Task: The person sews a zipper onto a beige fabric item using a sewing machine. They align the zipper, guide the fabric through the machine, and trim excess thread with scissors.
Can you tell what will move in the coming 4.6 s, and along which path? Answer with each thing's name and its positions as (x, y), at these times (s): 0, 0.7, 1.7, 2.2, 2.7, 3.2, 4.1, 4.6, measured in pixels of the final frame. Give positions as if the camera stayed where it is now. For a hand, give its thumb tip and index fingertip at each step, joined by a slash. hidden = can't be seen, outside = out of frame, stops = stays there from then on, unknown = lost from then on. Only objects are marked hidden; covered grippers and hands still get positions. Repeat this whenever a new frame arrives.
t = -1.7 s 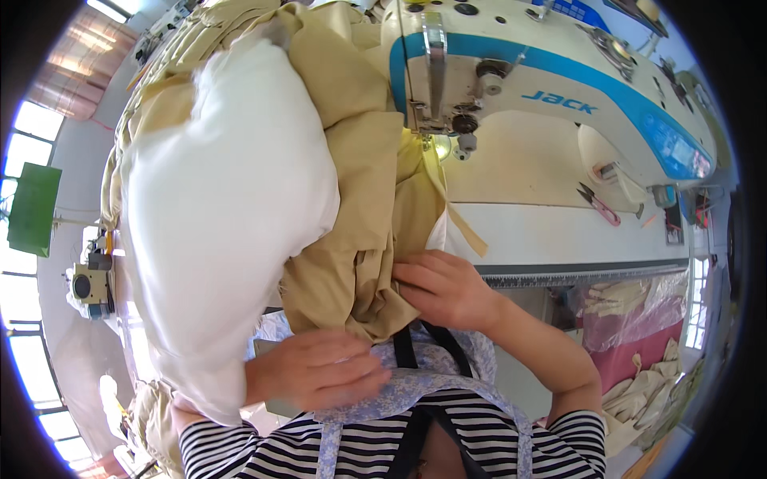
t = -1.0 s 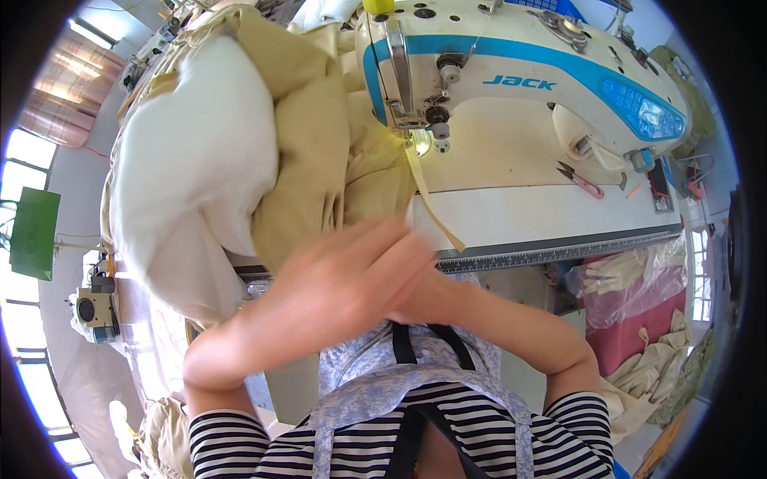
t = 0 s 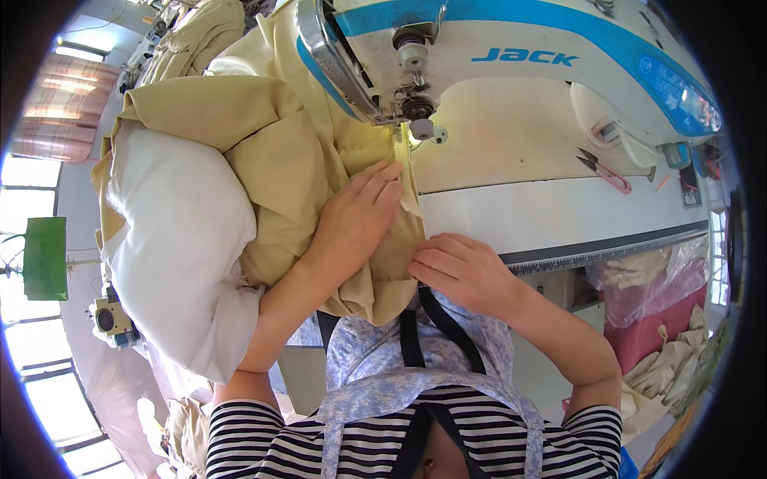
beige padded jacket with white lining: (252, 198) (250, 194) (242, 184) (241, 186) (246, 174) (254, 179) (255, 179) (258, 172)
beige zipper: (407, 186) (414, 185) (409, 191) (407, 192) (407, 176) (405, 168) (405, 163) (405, 157)
left hand: (384, 204)/(396, 185) (396, 198)/(405, 179) (376, 216)/(406, 192) (375, 220)/(409, 200) (378, 193)/(406, 171) (383, 220)/(396, 195) (386, 214)/(405, 186) (385, 213)/(403, 186)
right hand: (428, 279)/(414, 266) (435, 280)/(424, 268) (431, 273)/(419, 258) (431, 273)/(417, 258) (440, 237)/(420, 226) (430, 198)/(423, 194) (425, 189)/(428, 185) (422, 175)/(431, 175)

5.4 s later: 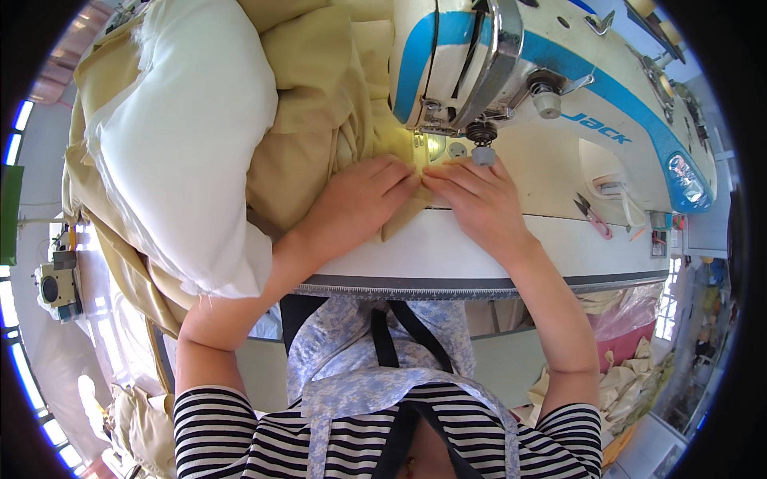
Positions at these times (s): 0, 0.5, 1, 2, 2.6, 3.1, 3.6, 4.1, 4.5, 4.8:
beige padded jacket with white lining: (258, 138) (263, 128) (242, 135) (159, 137) (80, 241) (181, 231) (157, 243) (147, 252) (173, 233) (188, 225)
left hand: (393, 200)/(412, 179) (394, 173)/(414, 154) (391, 160)/(414, 150) (223, 193)/(216, 156) unknown
right hand: (449, 191)/(431, 177) (445, 166)/(430, 153) (457, 162)/(434, 140) (393, 209)/(382, 158) (285, 335)/(272, 300) (281, 116)/(308, 76) (272, 103)/(283, 109) (238, 138)/(230, 96) (271, 158)/(300, 113) (306, 137)/(312, 123)

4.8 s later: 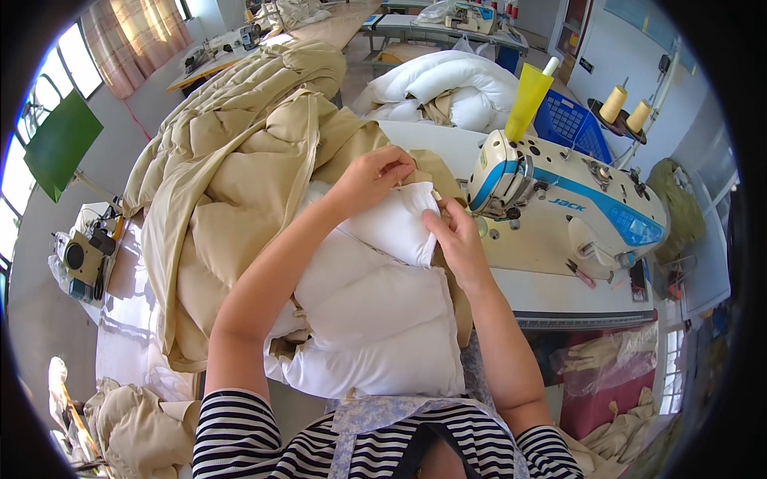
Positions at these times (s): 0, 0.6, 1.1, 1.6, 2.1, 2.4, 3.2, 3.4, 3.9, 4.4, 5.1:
beige padded jacket with white lining: (312, 245) (307, 247) (304, 214) (253, 237) (251, 246) (298, 289) (329, 267) (334, 272) (345, 273) (348, 264) (356, 261)
left hand: (405, 174)/(410, 170) (408, 195)/(414, 185) (220, 27)/(221, 23) (116, 39)/(123, 30) (95, 81)/(98, 72) outside (458, 240)/(453, 234) (465, 245)/(460, 242) (458, 245)/(456, 239) (459, 263)/(468, 249) (458, 250)/(470, 238)
right hand: (424, 207)/(420, 202) (420, 195)/(420, 197) (366, 313)/(370, 311) (335, 338)/(340, 305) (361, 300)/(376, 305) (434, 378)/(413, 391) (449, 376)/(435, 389) (460, 369)/(461, 377) (468, 254)/(470, 254) (474, 236)/(478, 242) (475, 229)/(483, 241)

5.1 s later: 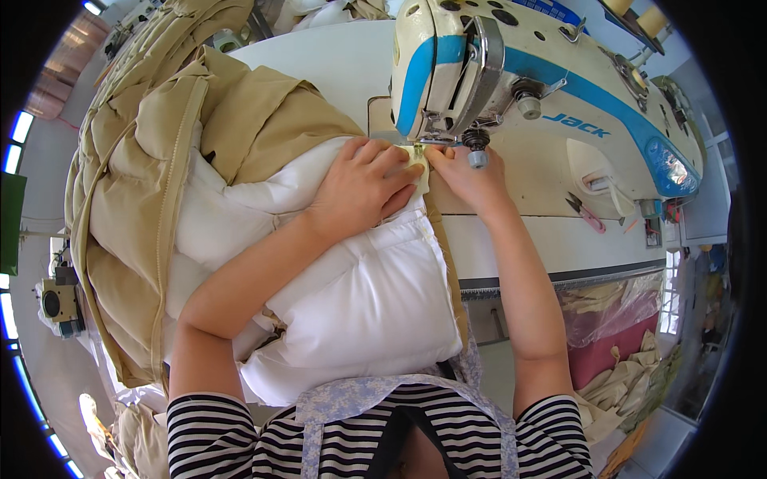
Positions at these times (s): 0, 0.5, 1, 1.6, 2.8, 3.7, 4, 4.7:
beige padded jacket with white lining: (270, 228) (268, 252) (273, 197) (266, 221) (281, 215) (283, 207) (283, 208) (285, 201)
left hand: (406, 187)/(419, 169) (266, 229)/(265, 193) (191, 124)/(190, 110) (392, 273)/(376, 248) (391, 213)/(404, 198) (405, 230)/(416, 222) (397, 221)/(417, 211) (399, 227)/(410, 213)
right hand: (431, 150)/(447, 163) (435, 224)/(444, 233) (363, 332)/(355, 320) (380, 333)/(377, 361) (406, 262)/(393, 242) (419, 273)/(409, 252) (420, 271)/(410, 250) (418, 267)/(412, 246)

